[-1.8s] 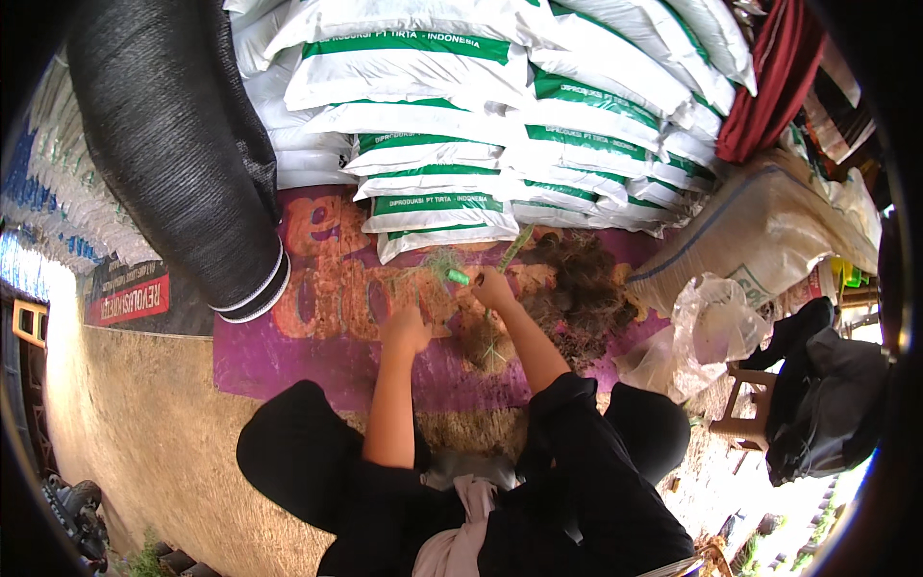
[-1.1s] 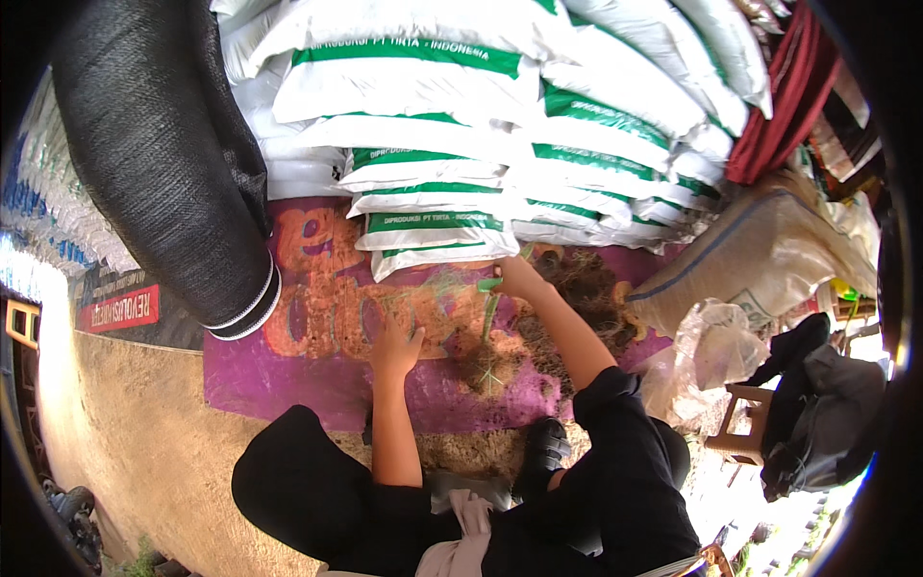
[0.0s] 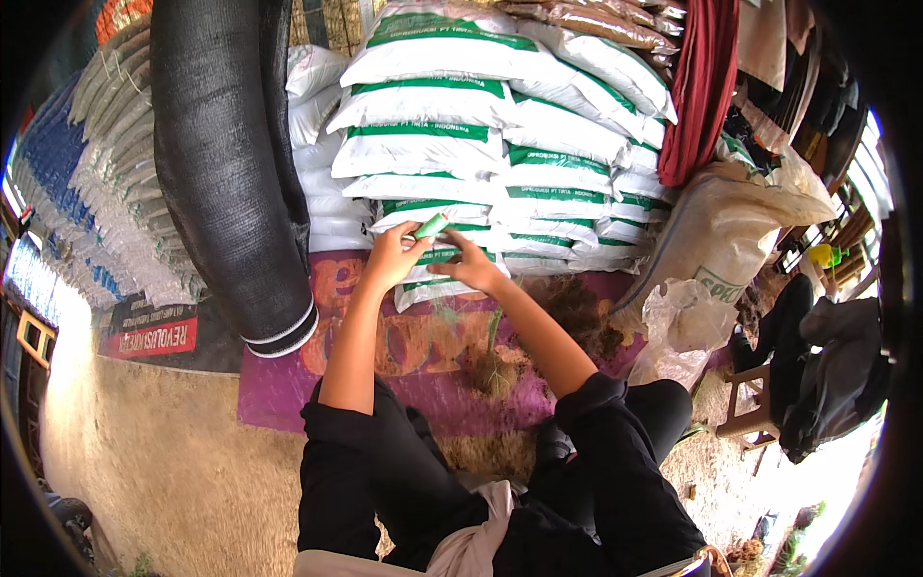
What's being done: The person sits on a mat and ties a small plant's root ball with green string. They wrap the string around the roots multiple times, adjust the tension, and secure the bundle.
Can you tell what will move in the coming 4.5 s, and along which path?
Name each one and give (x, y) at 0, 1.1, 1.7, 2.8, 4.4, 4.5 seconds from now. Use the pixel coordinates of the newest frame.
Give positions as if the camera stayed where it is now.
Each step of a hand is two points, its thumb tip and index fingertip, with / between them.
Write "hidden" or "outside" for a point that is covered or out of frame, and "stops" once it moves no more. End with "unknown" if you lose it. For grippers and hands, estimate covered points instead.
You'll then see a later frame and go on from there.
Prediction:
green thread spool: (430, 226) (379, 231) (225, 258) (296, 281) (262, 238) (245, 231)
loose green string: (447, 312) (429, 310) (369, 278) (443, 326) (358, 301) (354, 301)
left hand: (429, 236)/(422, 226) (381, 242)/(374, 236) (235, 261)/(232, 259) (296, 292)/(301, 282) (276, 245)/(278, 248) (255, 235)/(257, 240)
right hand: (433, 265)/(440, 231) (395, 278)/(384, 255) (495, 293)/(499, 290) (456, 254)/(446, 220) (426, 333)/(421, 341) (431, 343)/(430, 346)

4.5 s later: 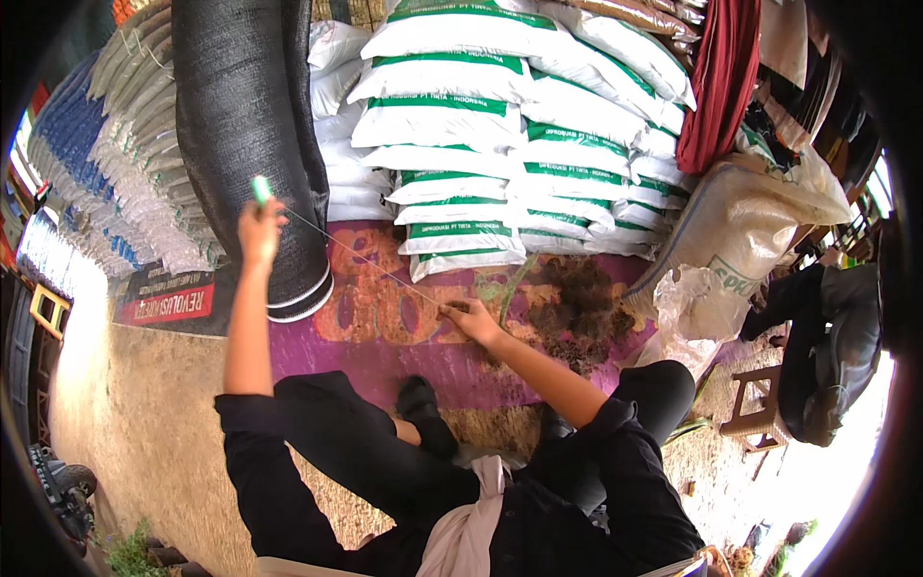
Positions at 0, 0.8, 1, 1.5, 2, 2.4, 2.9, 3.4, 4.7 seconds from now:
green thread spool: (261, 190) (402, 207) (417, 201) (383, 176) (304, 168) (204, 176) (190, 201) (290, 199) (215, 276)
loose green string: (366, 261) (449, 292) (448, 289) (428, 261) (393, 232) (363, 240) (365, 256) (474, 279) (482, 283)
left hand: (271, 195)/(273, 200) (412, 216)/(417, 212) (422, 206)/(431, 205) (390, 183)/(405, 183) (317, 176)/(320, 170) (216, 181)/(207, 179) (200, 204)/(189, 196) (300, 206)/(306, 197) (223, 275)/(219, 278)
right hand: (440, 306)/(439, 309) (405, 189)/(402, 183) (436, 189)/(425, 184) (448, 255)/(430, 251) (454, 271)/(456, 276) (496, 287)/(501, 288) (530, 263)/(538, 266) (490, 202)/(494, 192) (563, 241)/(566, 240)

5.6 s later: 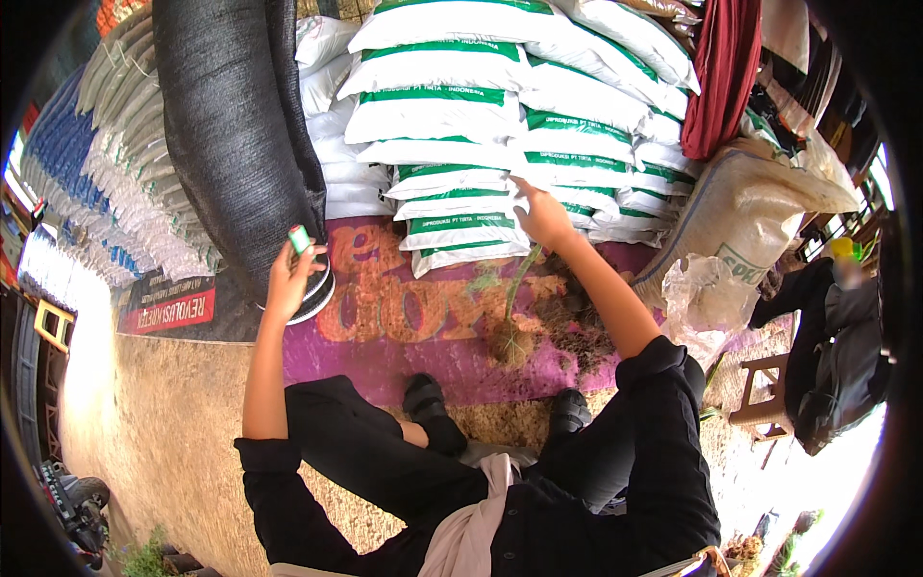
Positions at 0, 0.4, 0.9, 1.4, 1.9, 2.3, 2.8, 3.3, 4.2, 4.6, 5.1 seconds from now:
green thread spool: (301, 242) (386, 245) (427, 238) (414, 220) (447, 251) (471, 275) (493, 284) (468, 276) (479, 291) (485, 303) (482, 303)
left hand: (309, 249)/(311, 239) (382, 246)/(389, 234) (422, 238)/(425, 231) (414, 228)/(407, 217) (444, 264)/(440, 247) (459, 284)/(458, 273) (474, 293)/(476, 285) (454, 284)/(462, 271) (463, 296)/(468, 284) (469, 307)/(474, 293) (467, 308)/(472, 294)
right hand: (522, 213)/(514, 184) (512, 220)/(506, 191) (433, 268)/(422, 255) (469, 286)/(467, 278) (483, 294)/(477, 286) (493, 282)/(489, 279) (497, 311)/(487, 302) (510, 278)/(509, 275) (521, 284)/(511, 272) (517, 272)/(513, 266) (517, 272)/(513, 266)

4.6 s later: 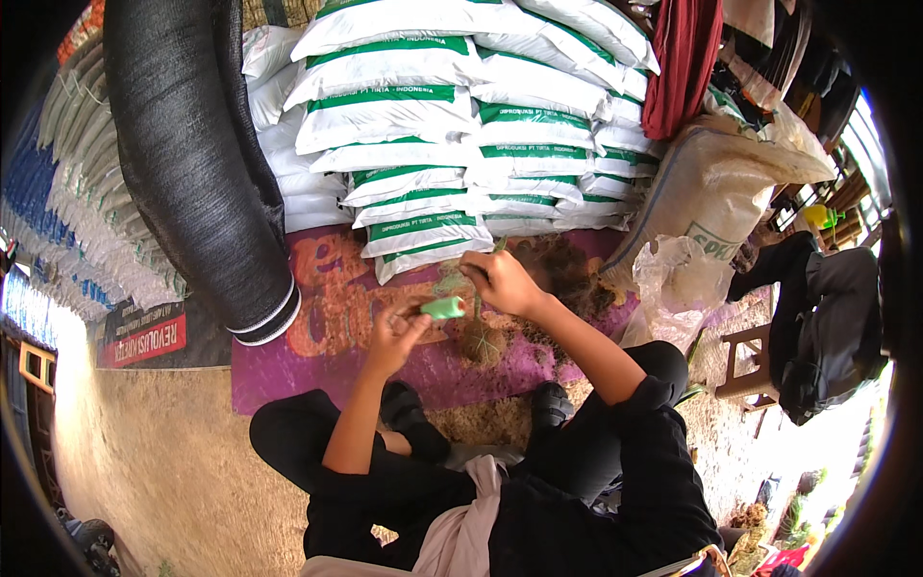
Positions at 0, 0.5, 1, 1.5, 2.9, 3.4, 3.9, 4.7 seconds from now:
green thread spool: (443, 309) (440, 310) (440, 318) (397, 284) (417, 308) (384, 279) (289, 267) (425, 243)
loose green string: (454, 281) (455, 282) (456, 280) (435, 303) (449, 291) (446, 297) (424, 298) (464, 280)
left hand: (426, 315)/(430, 300) (424, 316)/(428, 302) (423, 326)/(421, 310) (387, 297)/(383, 286) (407, 317)/(402, 305) (375, 296)/(372, 286) (287, 280)/(280, 273) (407, 256)/(406, 236)
right hand: (472, 274)/(467, 268) (472, 274)/(467, 267) (471, 248)/(468, 242) (462, 344)/(446, 326) (466, 343)/(462, 332) (486, 383)/(471, 369) (539, 330)/(531, 320) (474, 263)/(464, 231)

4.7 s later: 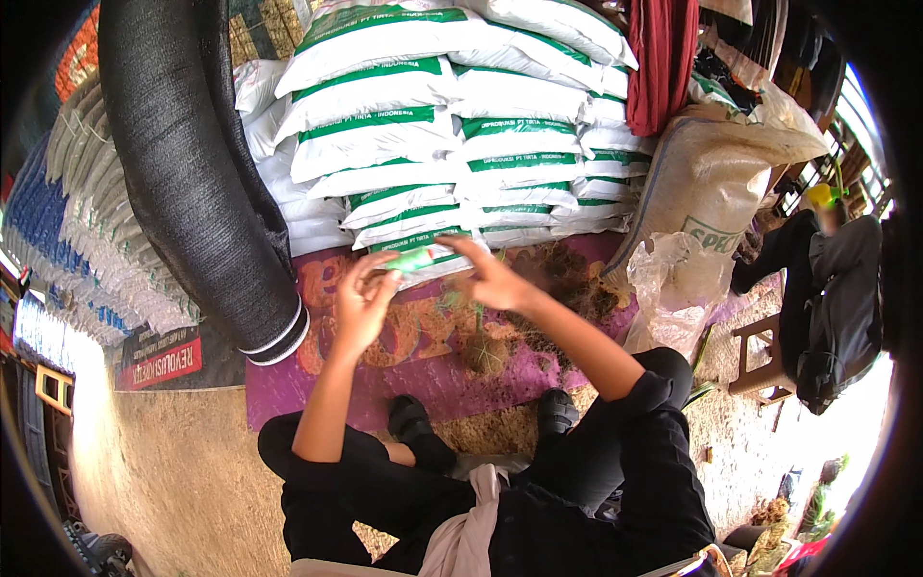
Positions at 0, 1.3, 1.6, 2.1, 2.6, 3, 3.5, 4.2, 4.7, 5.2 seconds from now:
green thread spool: (411, 260) (495, 327) (475, 318) (490, 311) (475, 274) (474, 308) (421, 276) (347, 277) (442, 342) (440, 351)
loose green string: (453, 293) (476, 298) (462, 291) (466, 289) (477, 298) (462, 288) (448, 315) (456, 300) stops
left hand: (394, 274)/(393, 255) (471, 322)/(475, 303) (462, 318)/(465, 300) (470, 316)/(473, 300) (460, 290)/(460, 274) (458, 314)/(460, 297) (412, 292)/(406, 274) (347, 290)/(338, 282) (443, 349)/(434, 346) (437, 358)/(426, 358)
right hand: (463, 276)/(452, 246) (504, 295)/(497, 283) (495, 316)/(491, 305) (505, 285)/(502, 271) (500, 299)/(499, 284) (492, 308)/(494, 295) (472, 366)/(458, 348) (459, 380)/(462, 376) (491, 320)/(492, 321) (485, 297)/(491, 296)

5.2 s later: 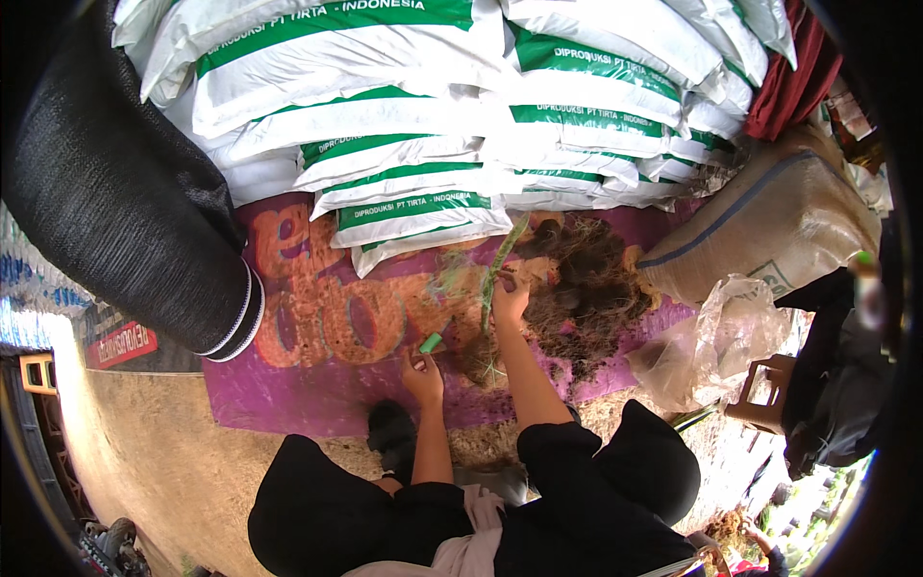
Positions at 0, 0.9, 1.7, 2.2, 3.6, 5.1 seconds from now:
loose green string: (450, 274) (449, 277) (435, 283) (419, 287) (398, 330) (403, 333)
left hand: (426, 353)/(412, 347) (449, 292)/(427, 281) (389, 212)/(391, 209) (311, 57)/(349, 62) (414, 247)/(402, 233) (425, 228)/(409, 198)
right hand: (494, 278)/(501, 274) (485, 246)/(498, 227) (498, 235)/(503, 219) (435, 289)/(432, 212) unknown

